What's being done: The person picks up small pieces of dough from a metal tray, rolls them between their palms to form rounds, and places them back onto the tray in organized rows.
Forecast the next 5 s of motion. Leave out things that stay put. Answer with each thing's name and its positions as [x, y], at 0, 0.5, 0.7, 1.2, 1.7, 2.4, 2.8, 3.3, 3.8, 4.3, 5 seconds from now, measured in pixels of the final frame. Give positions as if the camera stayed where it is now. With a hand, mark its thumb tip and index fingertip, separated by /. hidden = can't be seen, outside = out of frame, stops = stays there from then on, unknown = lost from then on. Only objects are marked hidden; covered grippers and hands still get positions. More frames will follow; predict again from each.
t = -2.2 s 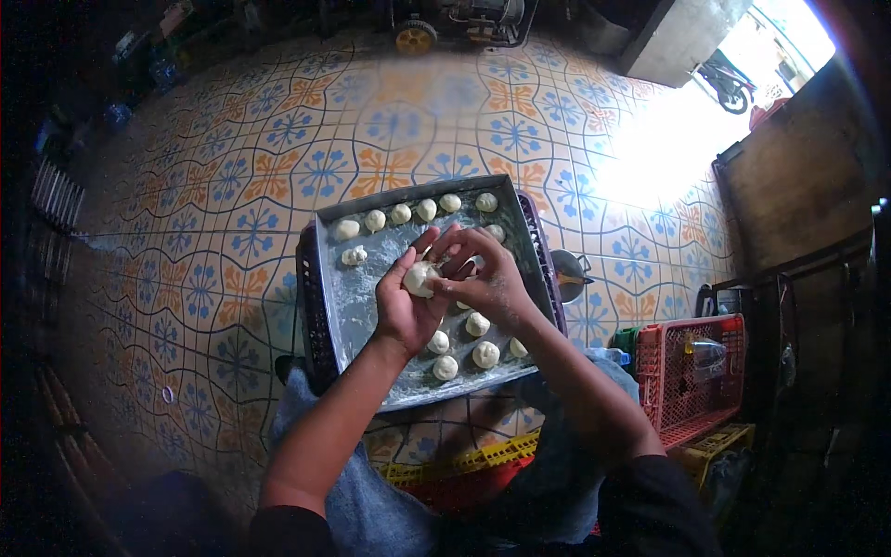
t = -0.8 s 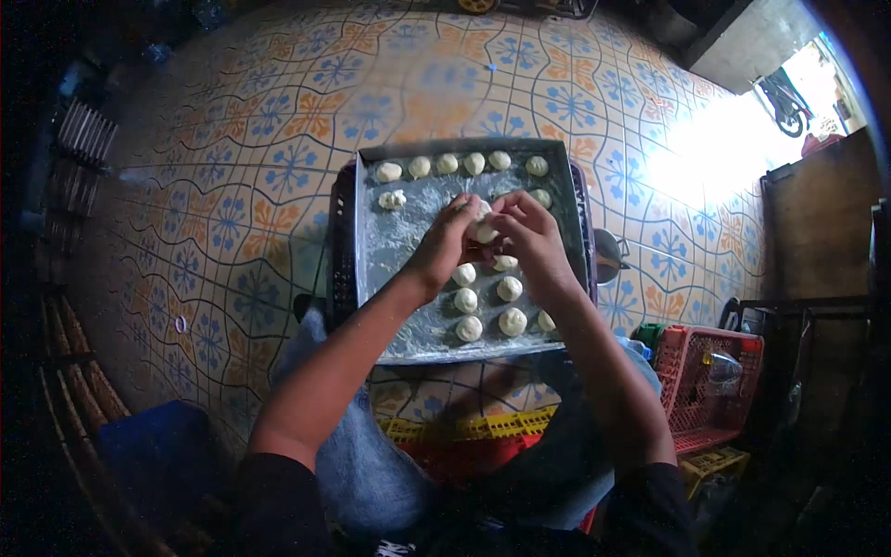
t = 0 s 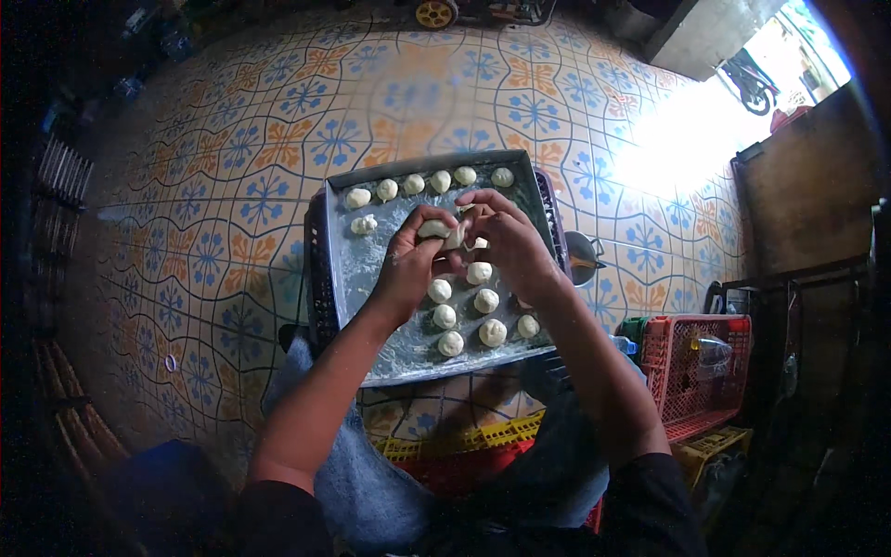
smooth dough round: [443, 233] [447, 233] [451, 234] [458, 234] [456, 232] [448, 229] [462, 227] [464, 229] [448, 230] [465, 223] [458, 227]
left hand: [445, 236]/[455, 223] [450, 235]/[448, 200] [456, 240]/[448, 207] [456, 243]/[469, 212] [448, 234]/[459, 221] [445, 239]/[428, 214] [454, 243]/[455, 202] [455, 241]/[461, 212] [446, 237]/[438, 222] [456, 237]/[449, 218] [449, 237]/[434, 223]
right hand: [472, 226]/[463, 206] [457, 244]/[453, 224] [459, 244]/[453, 225] [471, 231]/[467, 222] [468, 242]/[458, 221] [459, 236]/[456, 221] [474, 216]/[471, 216] [478, 209]/[470, 213] [458, 243]/[456, 223] [466, 231]/[469, 208] [459, 239]/[456, 215]

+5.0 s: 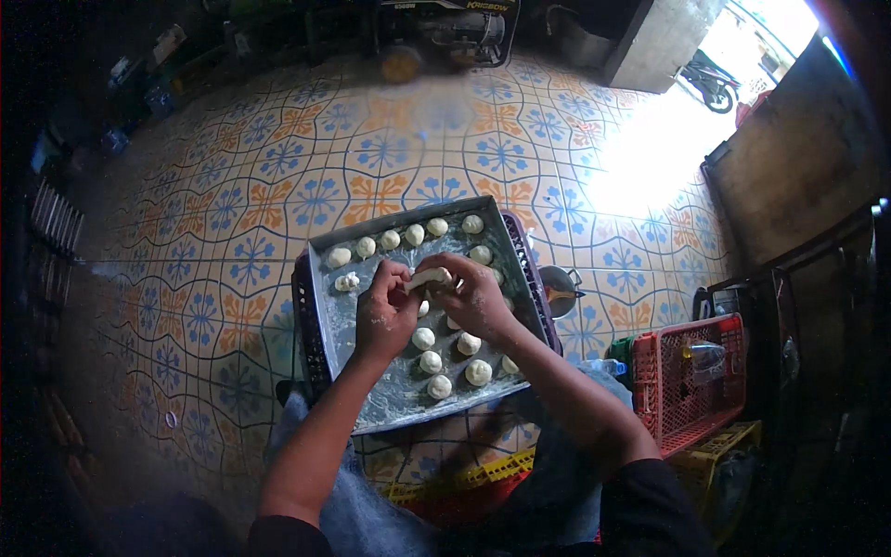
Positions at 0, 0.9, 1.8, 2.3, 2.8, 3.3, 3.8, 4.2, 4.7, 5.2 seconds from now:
smooth dough round: [429, 278] [417, 279] [420, 270] [403, 270] [420, 281] [421, 287] [452, 315] [451, 302] hidden hidden
left hand: [422, 288]/[407, 277] [408, 285]/[394, 277] [420, 282]/[402, 253] [403, 284]/[397, 255] [415, 298]/[397, 253] [433, 305]/[418, 275] [463, 328]/[438, 277] [439, 330]/[387, 250] [474, 332]/[459, 281] [447, 303]/[447, 275]
right hand: [431, 289]/[426, 268] [428, 294]/[414, 267] [443, 289]/[424, 251] [414, 306]/[410, 249] [428, 283]/[429, 245] [427, 292]/[429, 258] [451, 260]/[420, 267] [462, 251]/[413, 273] [465, 274]/[420, 280] [444, 288]/[397, 299]

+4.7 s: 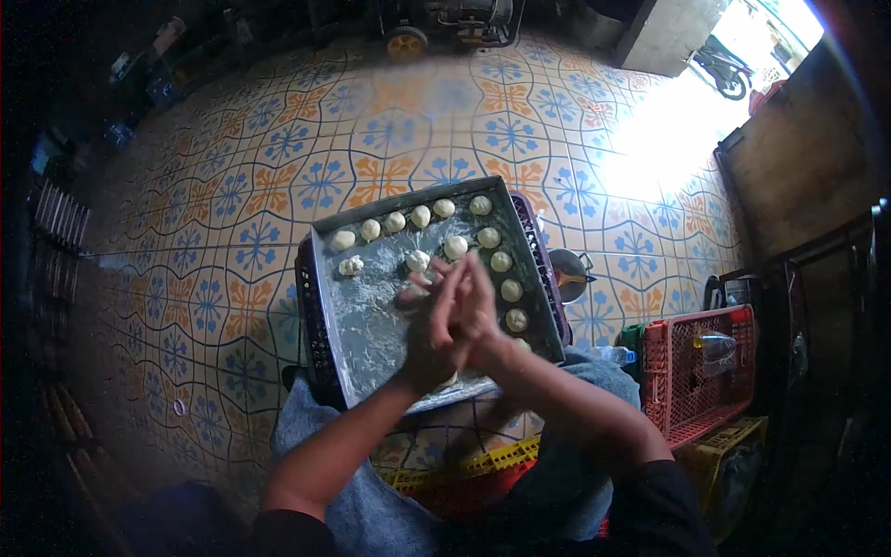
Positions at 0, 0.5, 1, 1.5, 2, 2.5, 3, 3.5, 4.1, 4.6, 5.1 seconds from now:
left hand: [480, 320]/[466, 265] [452, 289]/[453, 259] [477, 316]/[465, 267] [487, 326]/[468, 260] [426, 299]/[448, 269] [419, 306]/[451, 299] [439, 297]/[458, 292] [434, 303]/[463, 291] [432, 294]/[452, 302] [420, 273]/[445, 282] [467, 306]/[455, 270]
right hand: [472, 257]/[426, 263] [449, 272]/[401, 283] [457, 254]/[395, 270] [453, 273]/[405, 270] [437, 288]/[432, 251] [380, 381]/[362, 322] [384, 361]/[369, 303] [400, 331]/[392, 285] [439, 256]/[434, 243] [456, 238]/[418, 256] [474, 281]/[427, 276]

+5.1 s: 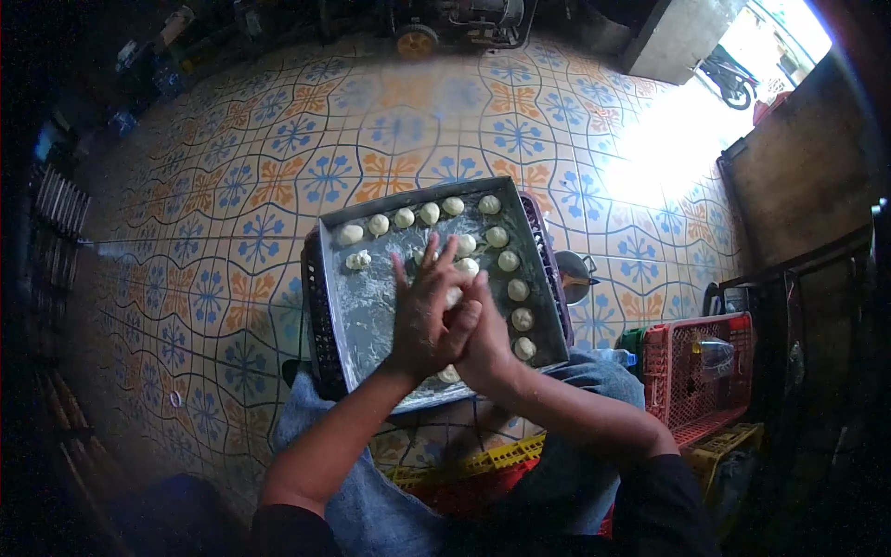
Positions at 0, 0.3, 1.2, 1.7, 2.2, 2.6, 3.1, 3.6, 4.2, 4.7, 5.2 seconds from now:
lump of dough: [489, 205] [489, 205] [489, 205] [482, 203] hidden hidden hidden hidden hidden [443, 219] [445, 161]
left hand: [479, 302]/[466, 266] [513, 355]/[520, 311] [472, 353]/[469, 337] [461, 410]/[460, 392] [463, 423]/[462, 410] [467, 427]/[470, 403] [457, 422]/[456, 418] [465, 429]/[461, 421] [458, 421]/[456, 416] [461, 426]/[463, 421] [468, 437]/[458, 428]
right hand: [484, 278]/[437, 272] [484, 277]/[433, 266] [473, 235]/[479, 215] [483, 206]/[482, 190] [454, 220]/[458, 196] [441, 204]/[450, 193] [439, 225]/[443, 200] [441, 225]/[433, 199] [431, 222]/[430, 214] [439, 222]/[438, 212] [459, 128]/[444, 118]

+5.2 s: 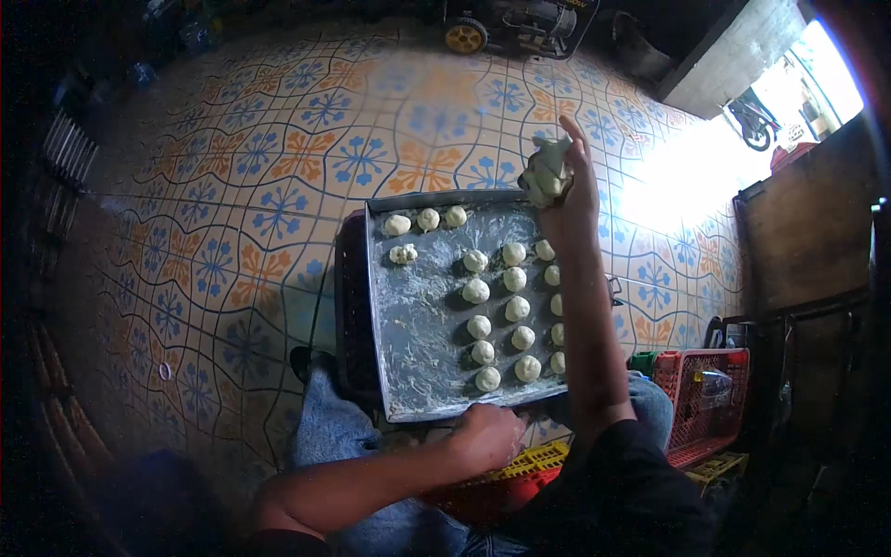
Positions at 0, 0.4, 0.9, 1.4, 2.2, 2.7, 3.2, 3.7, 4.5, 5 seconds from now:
smooth dough round: hidden hidden hidden hidden hidden hidden hidden [580, 307] [585, 321] [590, 332]
lump of dough: [546, 173] [410, 266] stops
left hand: [514, 448]/[502, 439] [510, 446]/[503, 437] [532, 397]/[533, 373] [553, 370]/[560, 350] [506, 297]/[530, 288] [504, 308]/[536, 299] [469, 292]/[522, 292] [514, 284]/[536, 267] [497, 274]/[527, 259] [482, 262]/[529, 249]
right hand: [567, 143]/[545, 127] [438, 250]/[439, 228] [465, 280]/[448, 290] [559, 299]/[526, 312] [521, 276]/[521, 234] [492, 342]/[475, 296] [489, 330]/[488, 282] [557, 262]/[513, 249] [488, 326]/[479, 286] [591, 249]/[558, 224]

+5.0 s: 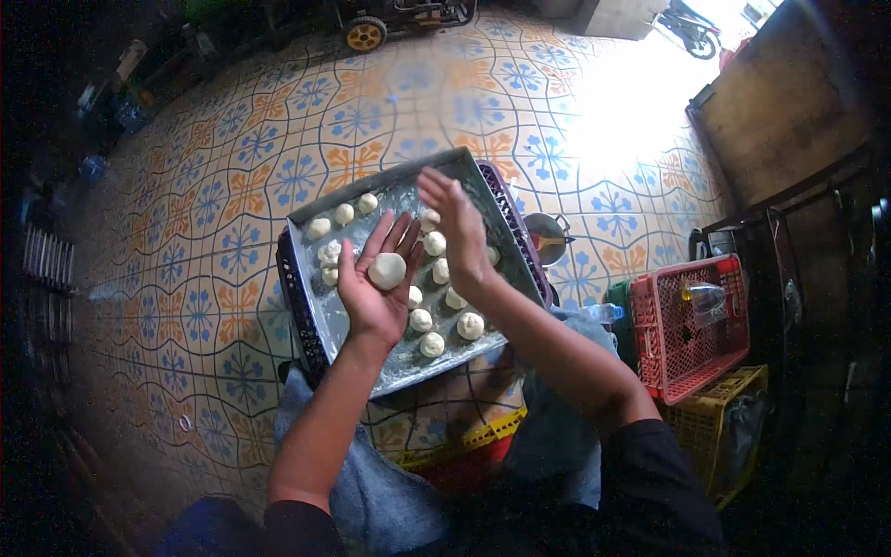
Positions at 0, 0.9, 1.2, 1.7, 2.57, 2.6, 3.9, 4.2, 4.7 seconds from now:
smooth dough round: [387, 270] [431, 129] [437, 158] [443, 185] [437, 184] [441, 181] [432, 188] stops
lump of dough: [330, 259] [330, 259] [330, 259] [330, 259] [330, 259] [330, 259] [330, 286] [362, 304] [392, 309]
left hand: [348, 238]/[396, 212] [330, 233]/[334, 222] [322, 236]/[328, 222] [327, 249]/[333, 237] [321, 260]/[327, 246] [319, 259]/[325, 245] [336, 305]/[327, 283] [350, 318]/[351, 302] [358, 296]/[356, 289]
right hand: [446, 191]/[418, 180] [441, 145]/[442, 122] [465, 154]/[466, 147] [455, 196]/[458, 180] [442, 182]/[443, 176] [443, 181]/[444, 174] [336, 290]/[336, 278] [369, 309]/[369, 300] [399, 334]/[395, 316]

